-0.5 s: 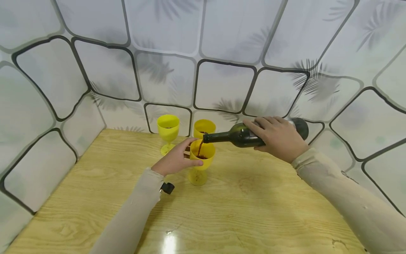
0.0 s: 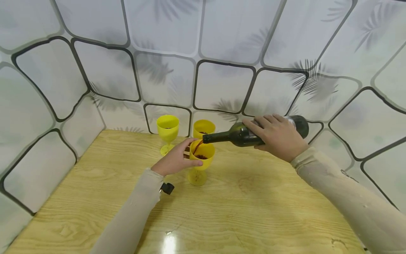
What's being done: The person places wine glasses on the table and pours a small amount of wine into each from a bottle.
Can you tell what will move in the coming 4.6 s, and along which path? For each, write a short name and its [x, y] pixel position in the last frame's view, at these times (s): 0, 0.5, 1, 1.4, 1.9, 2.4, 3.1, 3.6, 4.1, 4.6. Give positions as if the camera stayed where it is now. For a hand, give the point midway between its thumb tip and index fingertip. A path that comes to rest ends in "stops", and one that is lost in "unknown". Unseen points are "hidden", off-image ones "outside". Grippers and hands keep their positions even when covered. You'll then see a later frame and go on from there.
right hand: [248, 135] [250, 135] [250, 135] [250, 135] [250, 135] [249, 136] [248, 136] [246, 135] [246, 131] [245, 127]

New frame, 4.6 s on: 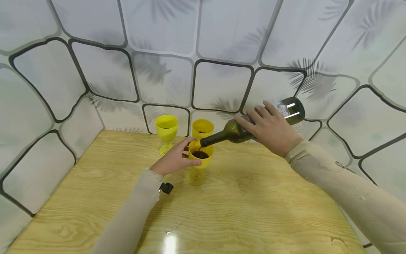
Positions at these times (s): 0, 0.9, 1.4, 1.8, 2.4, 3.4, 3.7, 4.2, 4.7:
dark green wine bottle: [252, 126] [252, 122] [252, 121] [252, 120] [250, 123] [246, 142] [247, 144] [252, 143] [260, 145]
right hand: [243, 127] [245, 119] [245, 118] [244, 119] [242, 122] [240, 143] [242, 145] [249, 143] [258, 144]

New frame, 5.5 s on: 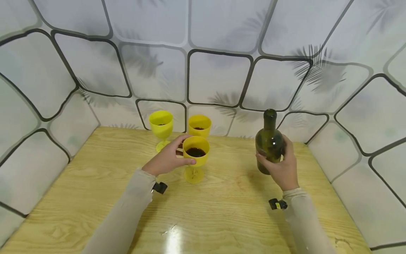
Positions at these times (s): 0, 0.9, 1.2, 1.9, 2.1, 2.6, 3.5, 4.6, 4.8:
dark green wine bottle: [269, 146] [275, 149] [279, 149] [281, 150] [282, 150] stops
right hand: [267, 145] [273, 147] [276, 147] [279, 148] [280, 148] [283, 147] [287, 145] stops

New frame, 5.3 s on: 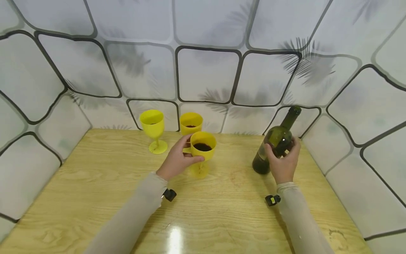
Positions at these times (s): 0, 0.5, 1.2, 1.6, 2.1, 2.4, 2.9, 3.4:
dark green wine bottle: [276, 143] [274, 142] [274, 142] [274, 142] [274, 142] [274, 143] [274, 142] [270, 133]
yellow plastic wine glass: [202, 155] [218, 149] [233, 138] stops
left hand: [201, 145] [215, 141] [230, 131] [231, 129] [227, 137] [221, 145] [181, 145] [165, 139]
right hand: [278, 139] [276, 139] [275, 139] [276, 140] [275, 140] [276, 140] [275, 139] [272, 130]

